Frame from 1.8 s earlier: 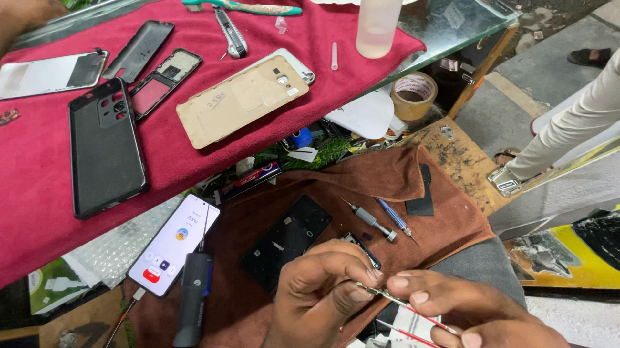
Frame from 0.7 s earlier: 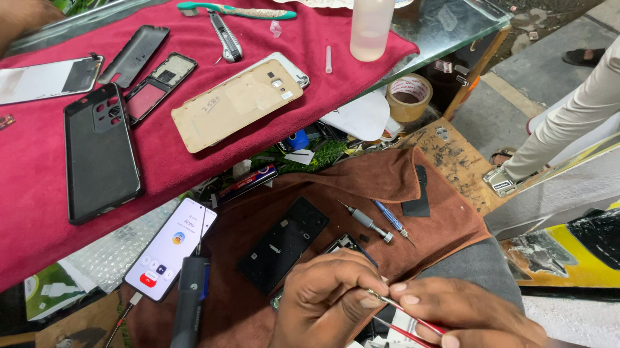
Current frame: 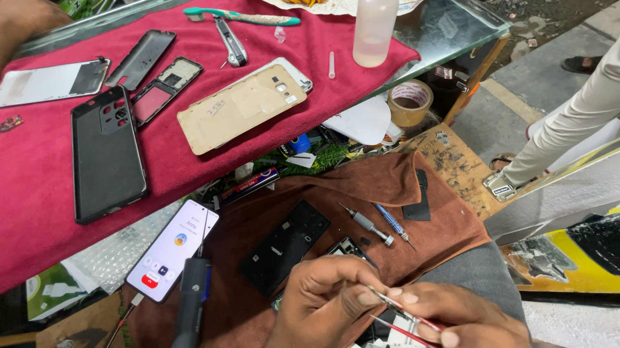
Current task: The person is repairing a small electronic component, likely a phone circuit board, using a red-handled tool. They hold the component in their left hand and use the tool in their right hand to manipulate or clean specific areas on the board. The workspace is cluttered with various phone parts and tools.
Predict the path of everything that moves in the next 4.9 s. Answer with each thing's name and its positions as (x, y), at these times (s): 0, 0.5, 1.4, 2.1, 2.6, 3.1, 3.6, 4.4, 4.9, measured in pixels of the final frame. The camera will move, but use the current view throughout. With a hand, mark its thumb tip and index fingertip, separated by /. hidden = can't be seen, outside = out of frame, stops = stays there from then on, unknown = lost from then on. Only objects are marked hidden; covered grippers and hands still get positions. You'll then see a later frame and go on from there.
small green circuit board: (380, 295) (317, 254) (363, 278) (359, 283) (362, 281) (371, 284) (358, 265) (367, 285) (348, 271)
red tweezers: (422, 332) (470, 276) (449, 324) (389, 333) (380, 326) (361, 322) (456, 323) (471, 242) (461, 266)
left hand: (376, 290)/(384, 291) (317, 260)/(320, 251) (342, 268)/(353, 267) (343, 278)/(356, 274) (353, 277)/(362, 276) (367, 282)/(376, 280) (342, 268)/(345, 259) (340, 283)/(347, 278) (325, 275)/(328, 268)
right hand: (447, 344)/(448, 330) (421, 269)/(416, 262) (455, 321)/(455, 289) (417, 333)/(428, 307) (405, 334)/(411, 302) (398, 314)/(418, 288) (476, 296)/(458, 281) (450, 242)/(461, 229) (500, 317)/(476, 328)

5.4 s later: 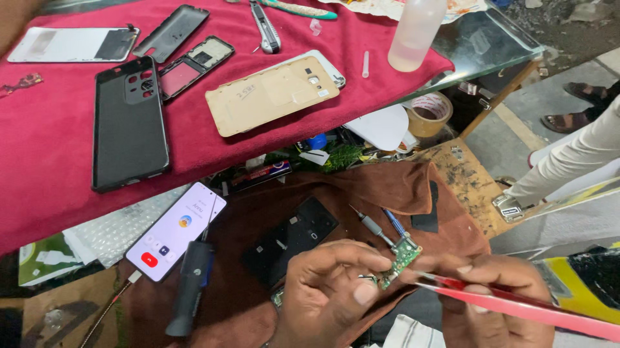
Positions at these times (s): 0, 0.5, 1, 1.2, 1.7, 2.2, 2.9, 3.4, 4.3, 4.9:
small green circuit board: (400, 261) (368, 257) (264, 212) (101, 236) (345, 234) (356, 252) (334, 219) (313, 202) (312, 209) (313, 212)
red tweezers: (518, 307) (430, 322) (409, 274) (405, 263) (392, 225) (386, 211) stops
white plastic case: (380, 128) (380, 128) (380, 128) (380, 128) (380, 128) (380, 128) (380, 128) (380, 128) (374, 105) (385, 109)
left hand: (369, 290)/(381, 272) (373, 265)/(374, 258) (267, 229)/(274, 212) (104, 265)/(110, 231) (349, 243)/(358, 208) (352, 261)/(344, 235) (319, 222)/(320, 217) (303, 202)/(301, 203) (305, 207)/(302, 207) (306, 211)/(301, 208)
right hand: (483, 292)/(475, 271) (436, 334)/(448, 311) (444, 266)/(444, 256) (416, 277)/(419, 267) (392, 241)/(390, 219) (384, 256)/(371, 234) (362, 209)/(357, 199) (308, 122)/(306, 113) (318, 114)/(319, 112) (317, 121)/(321, 109)

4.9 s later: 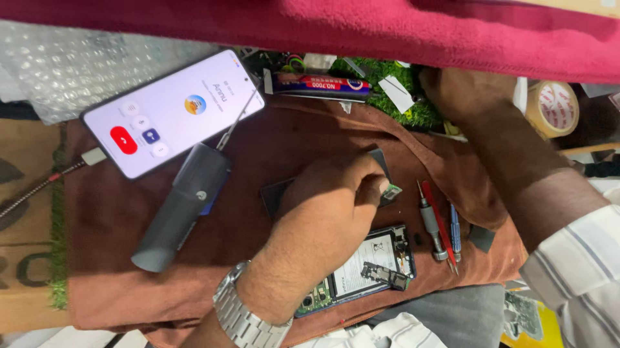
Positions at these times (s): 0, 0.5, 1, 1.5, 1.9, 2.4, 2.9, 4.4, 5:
small green circuit board: (390, 192) (390, 201) (438, 235) (497, 278) (582, 344) (528, 306) (554, 330) (543, 322) (536, 311)
thin metal blade: hidden hidden hidden hidden hidden hidden hidden (562, 332) outside
white plastic case: (520, 95) (496, 101) (531, 107) (586, 117) stops
left hand: (382, 185)/(374, 178) (381, 193)/(378, 193) (400, 208)/(386, 201) (504, 307)/(506, 290) outside (535, 319)/(521, 317) (554, 341)/outside (523, 322)/(531, 321) (540, 317)/(537, 302)
right hand: (424, 63)/(436, 50) (393, 58)/(406, 43) (447, 69)/(448, 58) (506, 298)/(473, 290) (557, 345)/(514, 340) (548, 326)/(534, 298) (551, 342)/(544, 329) outside/(573, 333) outside/(590, 338)

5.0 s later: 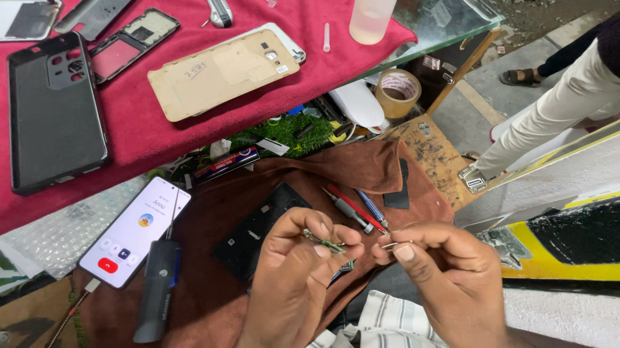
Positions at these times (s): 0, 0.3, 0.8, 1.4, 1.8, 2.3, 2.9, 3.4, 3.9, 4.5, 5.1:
small green circuit board: (324, 242) (359, 255) (365, 257) (390, 261) (359, 258) (374, 278) (371, 279) (376, 277) (371, 275) (365, 255) (361, 259)
thin metal blade: (395, 245) (407, 254) (425, 278) (401, 273) (413, 274) (415, 271) (401, 274) (397, 271) (388, 265) (382, 270) (383, 270)
left hand: (328, 243)/(322, 236) (361, 269)/(349, 242) (366, 267)/(350, 265) (369, 273)/(365, 254) (348, 271)/(359, 232) (376, 297)/(368, 279) (375, 294)/(366, 281) (375, 294)/(370, 279) (373, 285)/(372, 268) (368, 263)/(369, 214) (364, 265)/(359, 240)
right hand: (406, 251)/(396, 237) (423, 257)/(409, 244) (425, 278)/(424, 263) (416, 279)/(413, 263) (416, 272)/(424, 255) (416, 273)/(433, 260) (406, 277)/(419, 264) (401, 273)/(415, 266) (395, 267)/(405, 266) (395, 263)/(398, 261) (389, 272)/(402, 259)

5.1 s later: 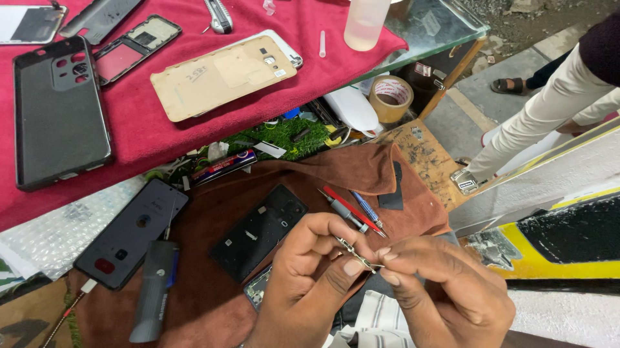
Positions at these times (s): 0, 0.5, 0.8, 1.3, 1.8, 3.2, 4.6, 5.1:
small green circuit board: (356, 255) (355, 257) (354, 257) (357, 257) (356, 257) (353, 258) hidden (360, 272)
thin metal blade: (378, 266) (379, 270) (379, 271) (380, 267) (377, 265) (377, 267) (408, 249) (420, 280)
left hand: (359, 261)/(354, 237) (364, 263)/(354, 248) stops
right hand: (383, 267)/(395, 255) (387, 272)/(398, 262) (386, 277)/(399, 264) (387, 272)/(400, 262) (384, 267)/(394, 257) (385, 272)/(394, 261) (418, 245)/(420, 237) (424, 277)/(432, 260)

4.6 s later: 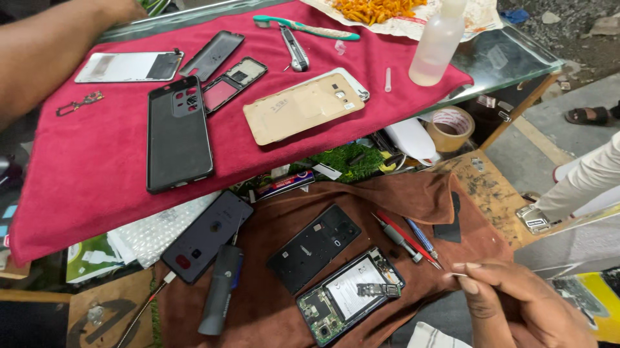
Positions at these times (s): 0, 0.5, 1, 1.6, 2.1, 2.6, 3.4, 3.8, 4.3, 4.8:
small green circuit board: hidden (409, 289) (418, 294) (416, 290) (418, 289) (410, 278) (418, 294) (421, 296) (384, 258) (417, 287)
thin metal blade: (457, 275) (469, 304) (451, 307) (440, 304) (436, 297) (428, 294) (446, 312) (447, 309) (456, 281) (455, 292)
right hand: (469, 271)/(471, 264) (474, 302)/(483, 286) (458, 309)/(462, 296) (446, 305)/(458, 301) (437, 302)/(451, 298) (436, 292)/(440, 288) (454, 313)/(465, 303) (453, 311)/(465, 301) (465, 284)/(465, 272) (465, 293)/(476, 280)

